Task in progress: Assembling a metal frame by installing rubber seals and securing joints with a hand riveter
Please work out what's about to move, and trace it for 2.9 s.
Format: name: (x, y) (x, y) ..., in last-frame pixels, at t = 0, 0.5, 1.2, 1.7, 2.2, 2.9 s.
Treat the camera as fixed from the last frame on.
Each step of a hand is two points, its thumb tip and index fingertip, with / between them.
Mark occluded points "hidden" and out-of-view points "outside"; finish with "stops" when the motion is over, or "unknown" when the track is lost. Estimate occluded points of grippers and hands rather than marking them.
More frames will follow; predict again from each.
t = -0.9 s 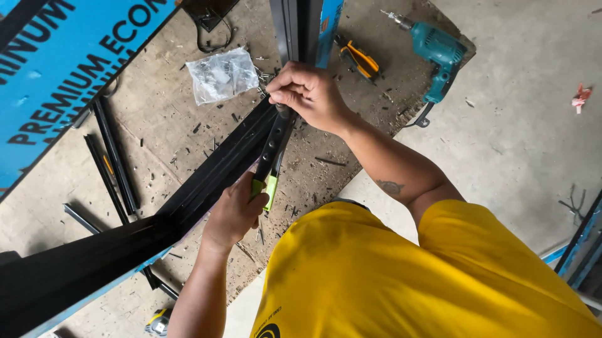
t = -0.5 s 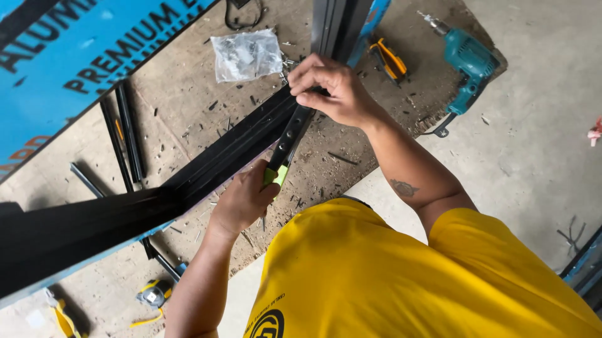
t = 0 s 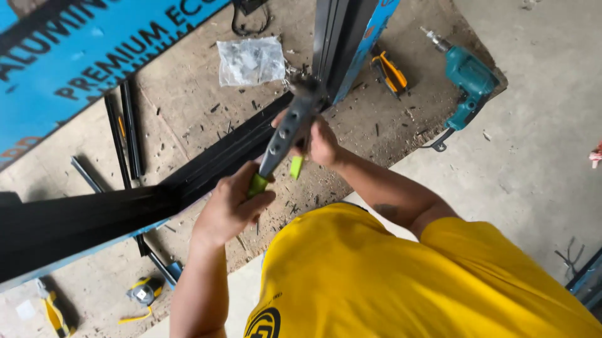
hand riveter with green handles: (281, 146) (286, 141) (283, 123) (282, 139) (316, 123) (340, 156)
left hand: (272, 197)/(273, 188) (232, 169)/(236, 161) (236, 169)/(210, 143) (217, 180)/(189, 159) (235, 161)/(236, 140) (219, 173)/(198, 160)
right hand: (319, 124)/(276, 118) (271, 141)/(266, 141) (261, 117)/(264, 124) (261, 129)/(266, 137) (297, 112)/(302, 118) (324, 165)/(329, 146)

